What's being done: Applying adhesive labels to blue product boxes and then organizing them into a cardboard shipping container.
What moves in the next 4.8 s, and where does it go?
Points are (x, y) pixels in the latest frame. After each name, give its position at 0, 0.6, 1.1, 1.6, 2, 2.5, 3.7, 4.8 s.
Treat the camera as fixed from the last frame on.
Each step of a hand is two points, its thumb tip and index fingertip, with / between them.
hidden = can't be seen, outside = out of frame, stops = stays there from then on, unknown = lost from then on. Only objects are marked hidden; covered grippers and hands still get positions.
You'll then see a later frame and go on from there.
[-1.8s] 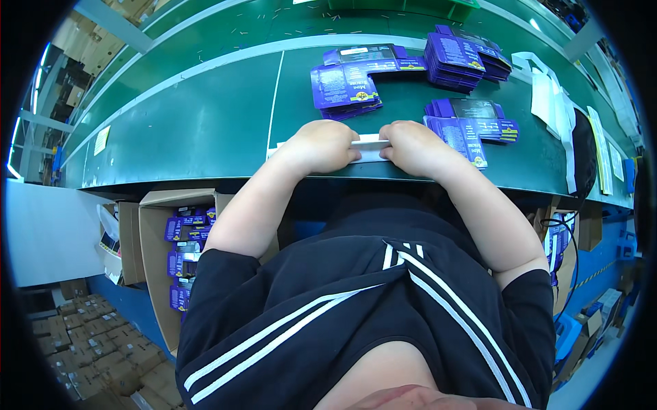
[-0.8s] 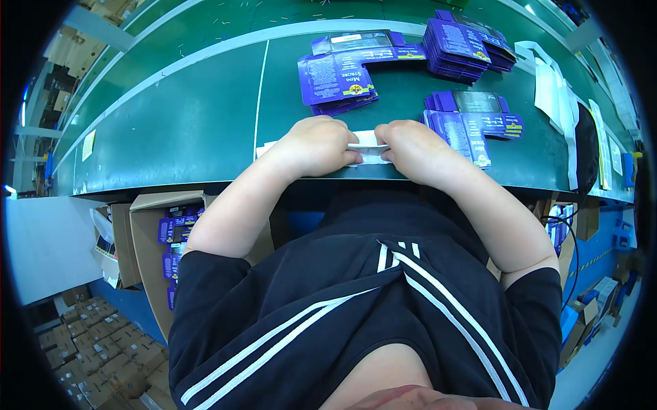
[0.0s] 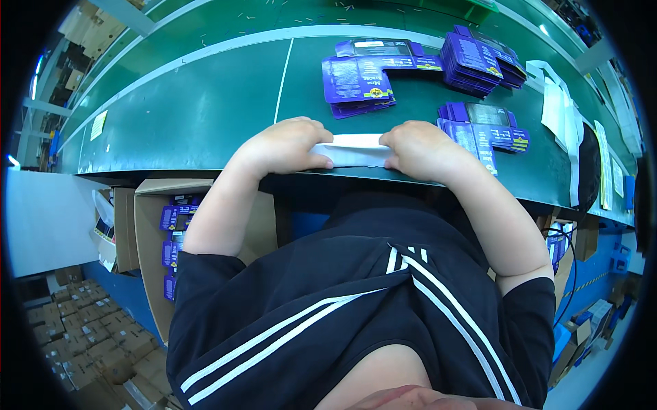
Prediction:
left hand: (330, 161)/(329, 147) (324, 158)/(323, 152) (326, 159)/(322, 152) (306, 163)/(303, 157) (296, 159)/(293, 153) (293, 161)/(292, 155) (306, 188)/(306, 159) (332, 195)/(336, 167)
right hand: (385, 162)/(388, 155) (359, 155)/(365, 152) (361, 157)/(368, 154) (332, 158)/(339, 154) (335, 153)/(341, 150) (326, 155)/(333, 151) (324, 144)/(331, 140) (343, 143)/(336, 134)

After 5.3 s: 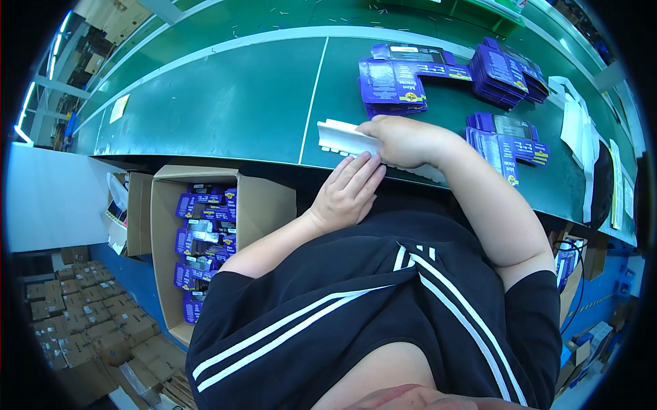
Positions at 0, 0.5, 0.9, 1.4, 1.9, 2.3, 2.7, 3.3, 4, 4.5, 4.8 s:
folded white label sheet: (376, 148) (378, 146) (376, 147) (376, 149) (373, 143) (372, 141) (369, 144) (365, 143) stops
left hand: (367, 194)/(378, 169) (366, 192)/(376, 173) (377, 193)/(389, 177) (375, 196)/(386, 181) (385, 199)/(396, 185) (386, 197)/(398, 184) (390, 200)/(405, 190) (391, 196)/(402, 184) (396, 201)/(409, 192) (395, 199)/(403, 189) (392, 201)/(401, 193)
right hand: (382, 153)/(373, 141) (392, 154)/(383, 141) (389, 155)/(380, 144) (411, 162)/(405, 152) (409, 155)/(401, 145) (406, 154)/(397, 143) (403, 156)/(396, 145) (417, 163)/(412, 153) (414, 162)/(411, 153) (413, 165)/(411, 156) (413, 159)/(410, 150)

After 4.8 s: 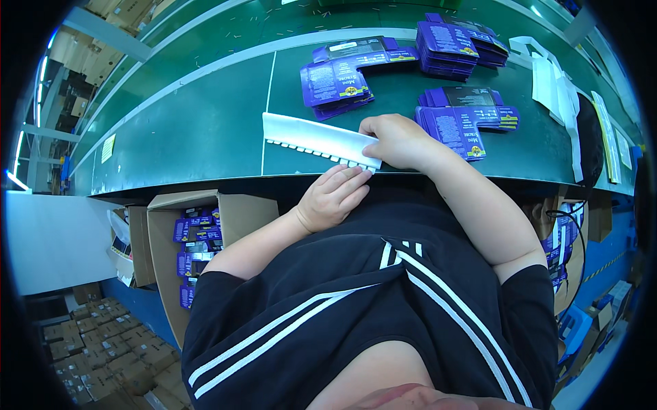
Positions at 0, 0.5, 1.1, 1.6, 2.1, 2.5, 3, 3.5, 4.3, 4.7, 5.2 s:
folded white label sheet: (320, 141) (314, 139) (298, 146) (352, 198) (405, 200) (428, 170) (425, 161) (416, 164) (410, 168) stops
small white barcode label: hidden hidden hidden hidden hidden hidden (472, 191) (495, 108) (456, 100) stops
small white barcode label: hidden hidden hidden hidden hidden hidden hidden (501, 88) (470, 84) (468, 87) (465, 87)
left hand: (359, 195)/(366, 185) (357, 192)/(371, 185) (360, 177)/(373, 160) (324, 207)/(332, 187) (397, 205)/(393, 199) (427, 182)/(417, 176) (426, 172)/(416, 168) (414, 161)/(413, 151) (445, 144)/(439, 108) (446, 143)/(442, 105) (446, 143)/(445, 105)
right hand: (371, 150)/(369, 142) (367, 153)/(362, 144) (358, 159)/(344, 148) (412, 191)/(392, 166) (451, 212)/(449, 200) (475, 177)/(471, 162) (483, 200)/(481, 195) (504, 108)/(508, 91) (465, 94)/(476, 83) (464, 96)/(474, 83) (466, 101)/(471, 84)

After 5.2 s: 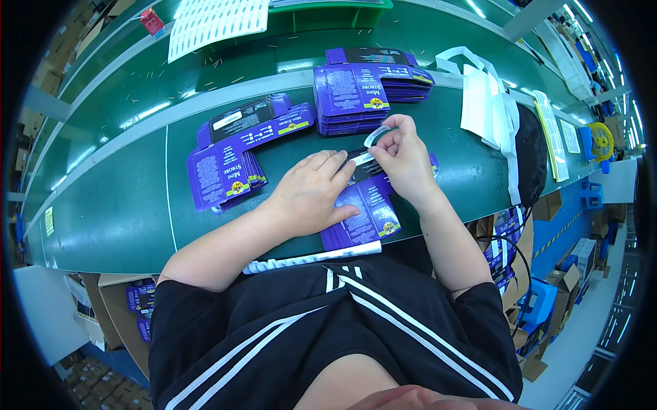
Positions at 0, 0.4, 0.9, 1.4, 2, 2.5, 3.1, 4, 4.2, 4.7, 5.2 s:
flat purple product box: (372, 187) (372, 187) (371, 186) (383, 175) (245, 141) (236, 143) (236, 143) (236, 143) (236, 143) (236, 143) hidden
flat purple product box: hidden hidden hidden hidden (370, 188) (370, 188) (370, 188) (370, 188) (374, 184) (364, 170) (243, 147)
small white barcode label: (362, 159) (359, 159) (226, 119) (226, 119) (226, 119) (226, 119) (226, 119) (226, 119) (226, 119) (226, 119) hidden
small white barcode label: (377, 134) (375, 136) (396, 140) (410, 123) (403, 150) (367, 158) (370, 159) (376, 157) (228, 121) stops
left hand: (354, 208)/(351, 164) (352, 208)/(349, 165) (354, 205)/(354, 161) (388, 195)/(386, 128) (272, 146)/(274, 94) (352, 216)/(354, 178) (353, 215)/(351, 180) (370, 207)/(376, 169) (365, 204)/(370, 169) (352, 172)/(359, 97) (274, 163)/(271, 109)
right hand: (377, 151)/(384, 128) (374, 153)/(384, 129) (395, 175)/(409, 135) (410, 184)/(417, 123) (416, 145)/(419, 139) (377, 154)/(389, 137) (376, 156)/(387, 144) (389, 160)/(396, 140) (397, 168)/(402, 141) (390, 205)/(394, 164) (364, 248)/(347, 218)

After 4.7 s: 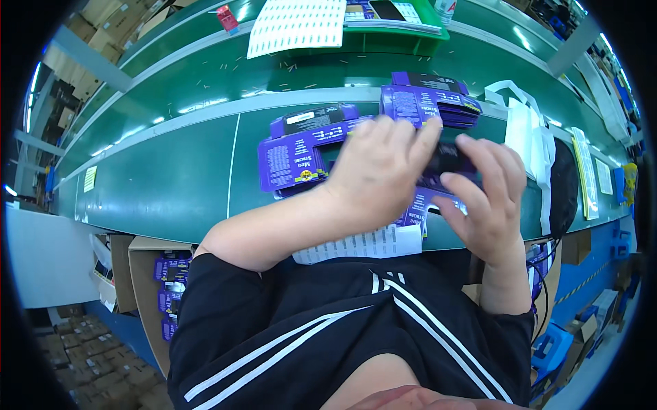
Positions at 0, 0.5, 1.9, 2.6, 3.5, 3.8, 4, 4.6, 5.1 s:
folded white label sheet: (357, 245) (355, 249) (370, 256) stops
flat purple product box: (421, 175) (315, 142) (305, 141) (305, 141) (305, 141) (305, 141) (305, 141) (305, 141) hidden
flat purple product box: hidden (421, 198) (421, 198) (421, 198) (421, 198) (421, 198) (424, 198) (423, 173) (316, 138)
small white barcode label: hidden hidden hidden (420, 175) (419, 175) (424, 174) (301, 113) stops
small white barcode label: hidden hidden (454, 129) (452, 129) (449, 129) (456, 127) (487, 129) (484, 161) (458, 174)
left hand: (410, 177)/(424, 114) (341, 161)/(346, 115) (399, 220)/(409, 186) (403, 227)/(411, 190) (403, 227)/(412, 190) (404, 226)/(412, 190) (404, 225)/(412, 189) (407, 184)/(417, 122) (332, 147)/(333, 92)
right hand: (438, 210)/(447, 170) (406, 252)/(396, 222) (437, 183)/(462, 145) (432, 168)/(457, 139) (432, 174)/(451, 141) (438, 170)/(467, 139) (445, 183)/(481, 146) (451, 191)/(473, 153) (460, 175)/(468, 164)

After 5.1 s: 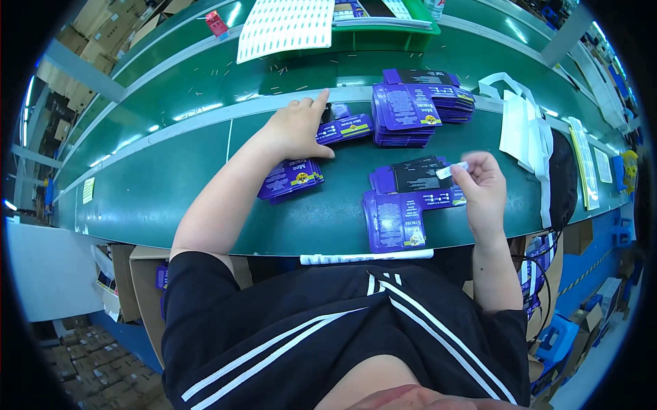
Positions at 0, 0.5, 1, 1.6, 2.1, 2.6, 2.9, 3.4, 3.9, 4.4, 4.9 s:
flat purple product box: (306, 141) (292, 143) (292, 143) (292, 143) (292, 143) (292, 143) hidden hidden hidden hidden hidden
flat purple product box: (408, 199) (408, 199) (408, 199) (408, 199) (410, 199) (408, 166) (301, 140) (296, 143) stops
small white barcode label: (450, 170) (412, 174) (407, 174) (408, 175) (291, 120) stops
small white barcode label: hidden hidden hidden hidden hidden hidden hidden hidden (434, 192) (406, 171) (409, 170)
small white barcode label: hidden hidden hidden hidden hidden hidden hidden hidden (438, 171) (426, 154) (426, 154)
left hand: (322, 150)/(320, 94) (392, 218)/(395, 188) (391, 219)/(393, 191) (393, 218)/(399, 189) (403, 210)/(411, 181) (393, 180)/(397, 112) (314, 143)/(311, 98) (356, 255)/(357, 242) (359, 247)/(355, 235) (387, 219)/(394, 190) (387, 219)/(393, 191)
right hand: (453, 170)/(461, 158) (416, 173)/(427, 155) (411, 174)/(422, 163) (422, 173)/(428, 159) (433, 184)/(439, 159) (436, 211)/(447, 176) (422, 264)/(416, 244) (409, 251)/(407, 238) (444, 190)/(450, 174) (418, 161)/(434, 151) (418, 161)/(433, 152)

